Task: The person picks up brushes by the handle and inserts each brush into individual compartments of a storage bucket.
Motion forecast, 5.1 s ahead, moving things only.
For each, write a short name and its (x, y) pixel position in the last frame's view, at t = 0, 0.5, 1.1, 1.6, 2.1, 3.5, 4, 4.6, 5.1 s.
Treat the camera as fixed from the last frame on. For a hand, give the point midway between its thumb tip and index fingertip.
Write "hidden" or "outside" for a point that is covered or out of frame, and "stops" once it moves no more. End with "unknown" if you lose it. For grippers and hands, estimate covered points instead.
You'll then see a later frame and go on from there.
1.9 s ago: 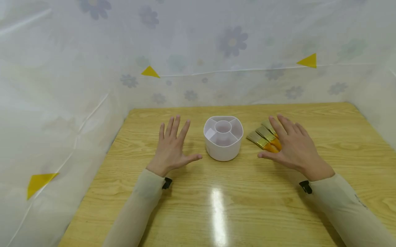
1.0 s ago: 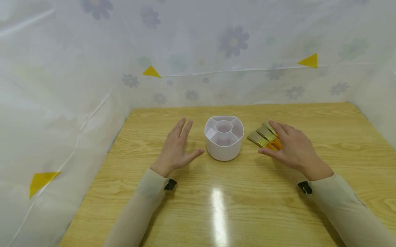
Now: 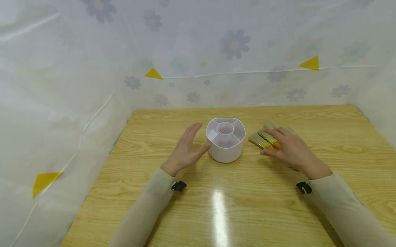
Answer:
right hand: (264, 141) (264, 142) (263, 141) (265, 142) (267, 146) (270, 150) (268, 150) (263, 148) (262, 148)

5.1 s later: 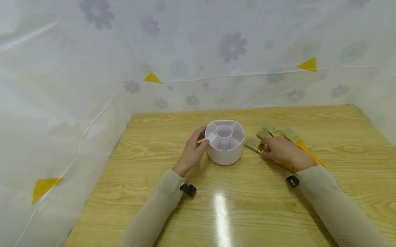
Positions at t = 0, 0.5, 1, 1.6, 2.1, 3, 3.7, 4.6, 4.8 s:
paintbrush with orange handle: (263, 150) (263, 150) (262, 149) (262, 149) (262, 149) (262, 141) (264, 139) stops
right hand: (262, 150) (262, 150) (260, 150) (261, 151) (261, 150) (261, 141) (263, 139) stops

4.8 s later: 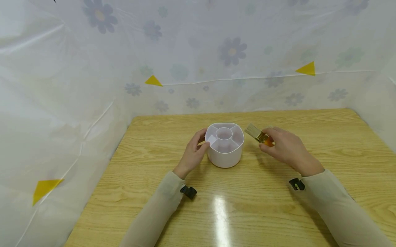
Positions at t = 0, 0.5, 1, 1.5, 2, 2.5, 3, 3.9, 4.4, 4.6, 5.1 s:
paintbrush with orange handle: (264, 139) (264, 138) (264, 138) (263, 137) (264, 136) (263, 136) (262, 135) (260, 136) (258, 136) (257, 136) (255, 137)
right hand: (263, 139) (263, 139) (263, 138) (263, 138) (262, 137) (262, 137) (261, 137) (259, 138) (257, 138) stops

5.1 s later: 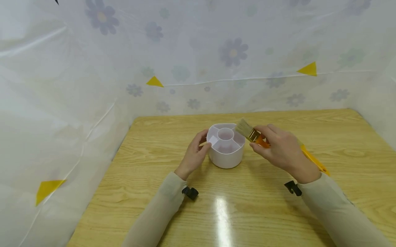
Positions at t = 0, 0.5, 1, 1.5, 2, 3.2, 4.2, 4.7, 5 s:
paintbrush with orange handle: (256, 137) (251, 135) (247, 134) (244, 134) (238, 133) (233, 129) (232, 128) (230, 129) (229, 130)
right hand: (255, 139) (249, 137) (245, 136) (241, 135) (236, 134) (230, 130) stops

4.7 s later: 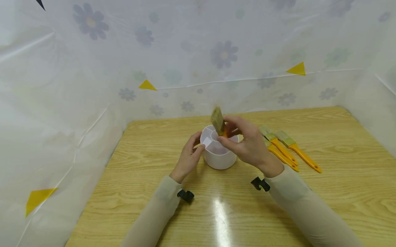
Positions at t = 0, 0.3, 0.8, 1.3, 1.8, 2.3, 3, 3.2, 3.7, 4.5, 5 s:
paintbrush with orange handle: (222, 130) (221, 131) (221, 131) (221, 133) (220, 135) (219, 136) (218, 138) (219, 138) (218, 140) (217, 145) (217, 145)
right hand: (221, 131) (220, 131) (220, 131) (219, 132) (218, 135) (218, 135) (216, 138) (216, 139) (215, 140) (214, 144) (214, 144)

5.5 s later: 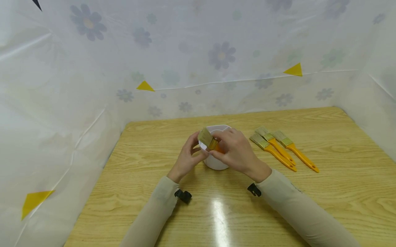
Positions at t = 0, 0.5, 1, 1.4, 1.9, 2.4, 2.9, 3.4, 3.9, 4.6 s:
right hand: (212, 145) (212, 145) (212, 146) (212, 148) (212, 148) (212, 148) (215, 145) (222, 139) (227, 134) (229, 133)

